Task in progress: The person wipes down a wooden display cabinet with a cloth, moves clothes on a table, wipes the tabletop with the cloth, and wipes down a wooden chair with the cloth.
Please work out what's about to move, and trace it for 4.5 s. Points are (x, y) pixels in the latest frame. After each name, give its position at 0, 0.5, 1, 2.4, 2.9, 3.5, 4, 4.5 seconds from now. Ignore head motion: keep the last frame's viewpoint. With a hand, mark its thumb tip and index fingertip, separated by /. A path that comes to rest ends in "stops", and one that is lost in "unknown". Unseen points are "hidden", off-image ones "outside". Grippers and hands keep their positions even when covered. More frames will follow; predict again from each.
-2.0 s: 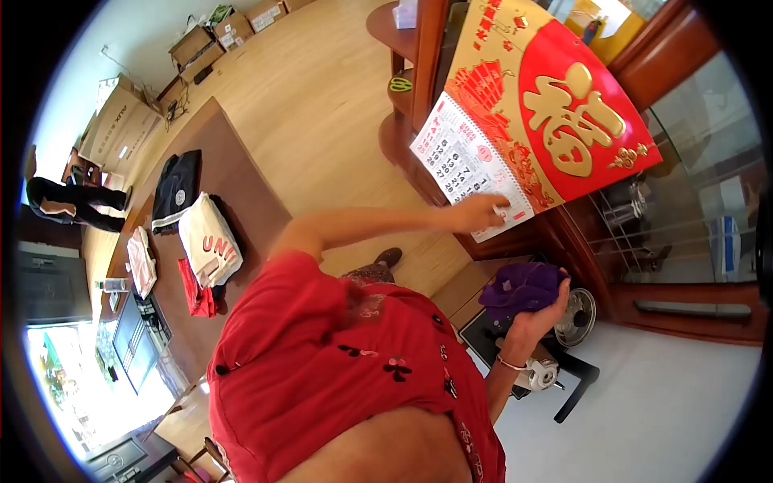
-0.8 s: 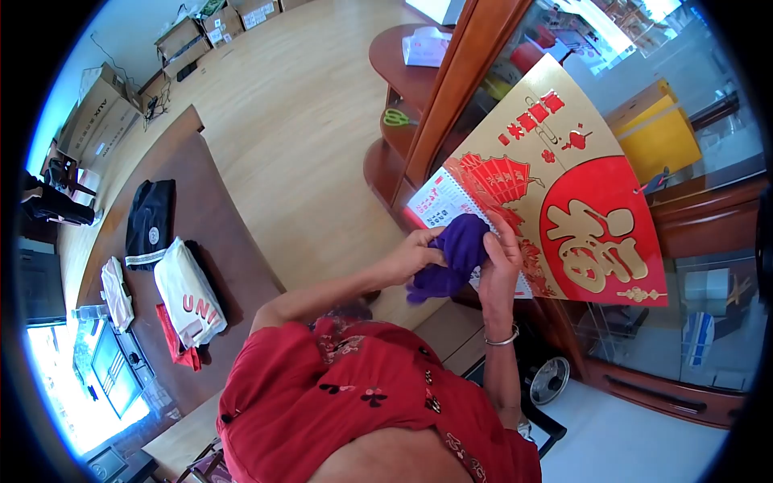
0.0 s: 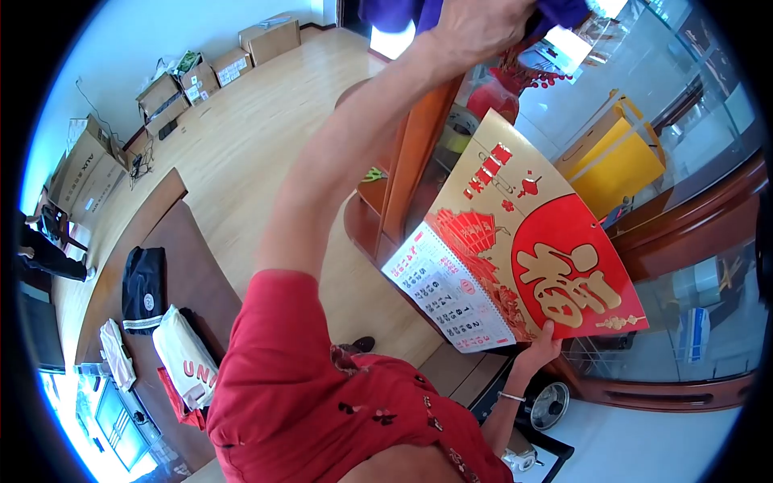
purple cloth: (537, 14) (423, 145) hidden (425, 272) (384, 247) (420, 298) (408, 292) (392, 275)
red and gold hanging calendar: (513, 254) (520, 281) hidden (560, 336) (553, 331) (555, 330) (572, 334) (563, 335)
left hand: (524, 1)/outside (438, 165)/(460, 151) unknown
right hand: (552, 322)/(557, 314) (573, 343)/(579, 333) unknown

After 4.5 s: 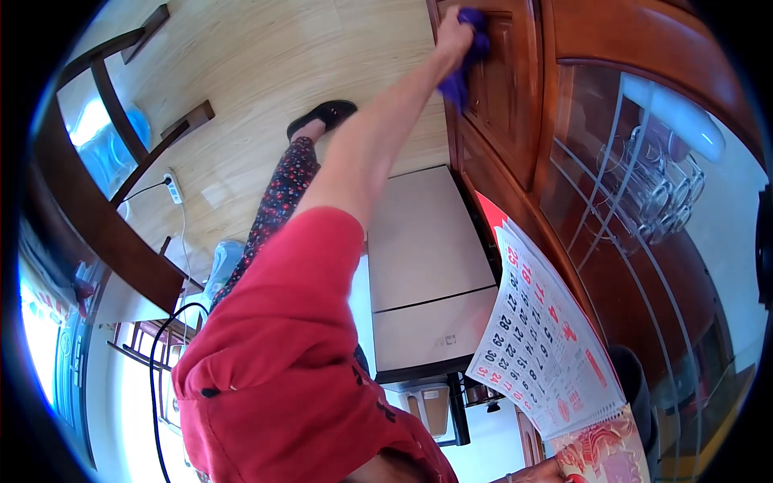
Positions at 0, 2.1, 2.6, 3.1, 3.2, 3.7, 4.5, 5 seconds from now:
purple cloth: (466, 51) hidden hidden (468, 136) (477, 122) (483, 53) (507, 91) (507, 49)
red and gold hanging calendar: (577, 405) hidden hidden (565, 378) (573, 387) (591, 410) (599, 424) (596, 432)

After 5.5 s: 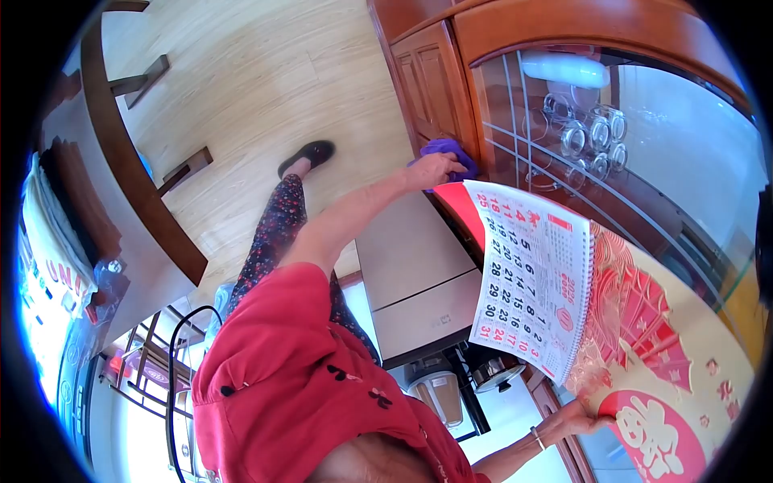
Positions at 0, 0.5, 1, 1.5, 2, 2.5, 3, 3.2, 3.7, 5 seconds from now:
purple cloth: (447, 157) (365, 201) (406, 345) (440, 422) (486, 420) (530, 381) (538, 363) (536, 386) (518, 383) (515, 394)
red and gold hanging calendar: (610, 332) (631, 362) (649, 347) stops
left hand: (444, 178)/(462, 169) (398, 216)/(393, 206) (427, 339)/(426, 330) (478, 429)/(473, 415) (435, 374)/(442, 348) (318, 303)/(321, 286) (329, 308)/(334, 285) (328, 307)/(335, 287) (333, 301)/(343, 287) (339, 312)/(346, 292)
right hand: (616, 421)/(625, 399) (608, 407)/(617, 388) (548, 396)/(555, 383) (481, 406)/(459, 393) (491, 429)/(504, 406) (535, 380)/(545, 380) (540, 363)/(554, 357) (545, 387)/(551, 380) (531, 386)/(528, 378) (519, 401)/(525, 395)

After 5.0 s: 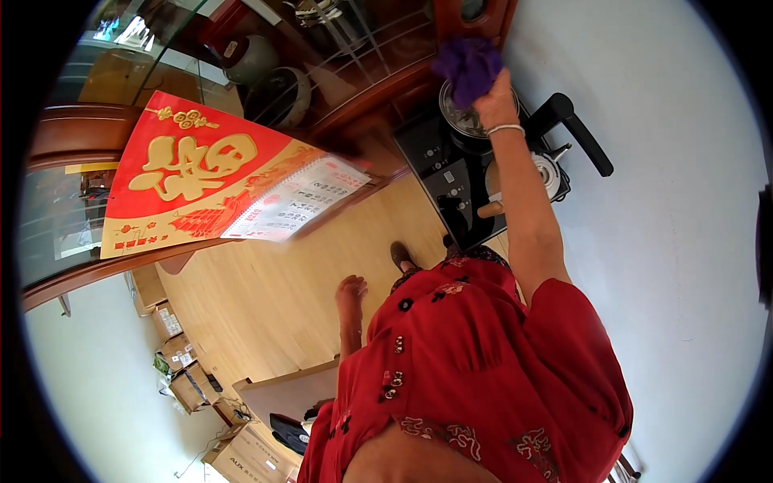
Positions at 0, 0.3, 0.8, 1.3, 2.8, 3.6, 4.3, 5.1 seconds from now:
purple cloth: (469, 68) (476, 60) (343, 155) (430, 140) (460, 183) (460, 208) (543, 261) (561, 178)
left hand: (353, 284)/(356, 275) (358, 282)/(359, 274) (357, 266)/(361, 259) (365, 257)/(370, 251) (451, 207)/(461, 173) (442, 223)/(448, 201) (533, 260)/(548, 249) (509, 222)/(522, 205)
right hand: (482, 52)/(471, 47) (492, 43)/(477, 36) (349, 128)/(344, 134) (411, 153)/(405, 130) (495, 248)/(490, 240) (540, 217)/(536, 206) (561, 249)/(541, 241) (559, 178)/(559, 160)

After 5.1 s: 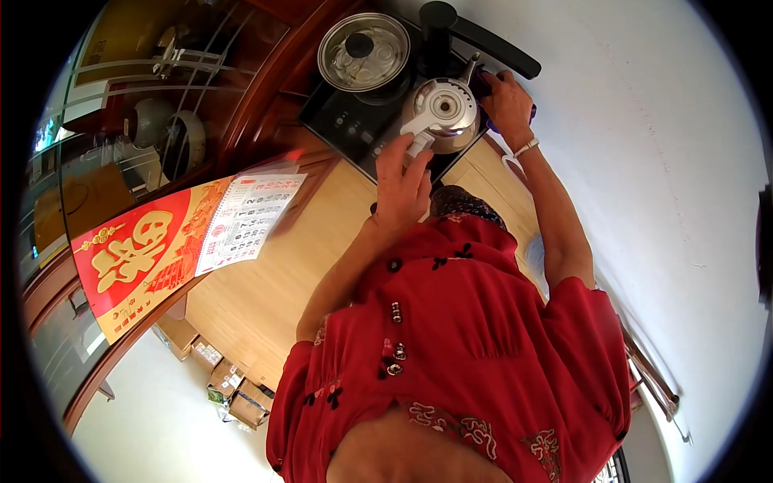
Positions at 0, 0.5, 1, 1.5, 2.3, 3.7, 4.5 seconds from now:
purple cloth: (493, 97) (494, 107) (499, 126) (479, 23) (421, 12) (466, 12) outside
left hand: (425, 174)/(429, 152) (411, 169)/(410, 150) (417, 168)/(407, 148) (418, 167)/(408, 147) (418, 169)/(408, 149) (431, 166)/(423, 153) (373, 222)/(364, 209)
right hand: (490, 98)/(483, 77) (495, 117)/(486, 96) (507, 127)/(495, 111) (504, 25)/outside (428, 20)/outside (460, 1)/outside outside

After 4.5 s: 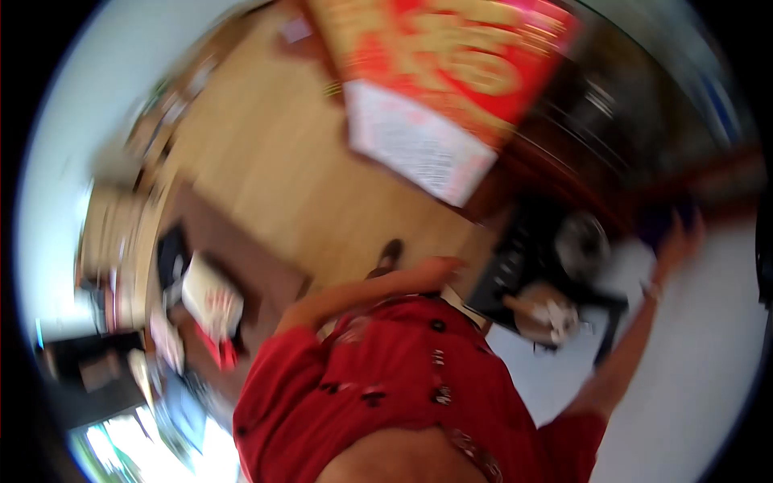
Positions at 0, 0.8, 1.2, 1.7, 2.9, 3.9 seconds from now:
purple cloth: (667, 223) (736, 232) (692, 234) hidden hidden hidden
left hand: (456, 280)/(462, 268) (407, 261)/(410, 255) (405, 265)/(407, 259) (409, 255)/(411, 251) (398, 261)/(402, 256) unknown

